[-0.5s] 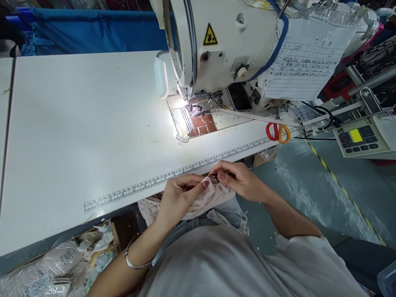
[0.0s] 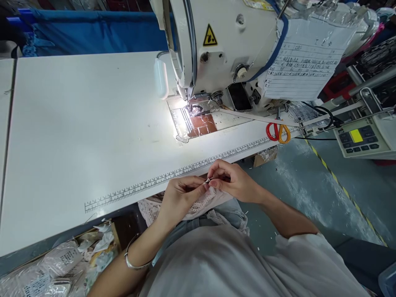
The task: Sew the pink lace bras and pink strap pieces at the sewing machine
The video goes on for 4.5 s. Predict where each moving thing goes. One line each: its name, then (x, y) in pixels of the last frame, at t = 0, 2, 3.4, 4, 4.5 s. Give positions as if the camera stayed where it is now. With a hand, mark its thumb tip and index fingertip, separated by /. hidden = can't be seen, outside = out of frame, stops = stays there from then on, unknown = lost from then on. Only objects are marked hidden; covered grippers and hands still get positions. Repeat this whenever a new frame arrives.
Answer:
pink lace bra: (209, 198) (192, 198) (182, 195) (191, 191) hidden
red-handled thread snips: (212, 180) (217, 183) (244, 135) stops
left hand: (212, 188)/(214, 186) (172, 205)/(171, 203) (185, 211)/(179, 203) (188, 206)/(191, 186) unknown
right hand: (208, 184)/(210, 180) (220, 182)/(219, 183) (239, 238)/(240, 237) (224, 101)/(233, 95) (205, 199)/(192, 197)

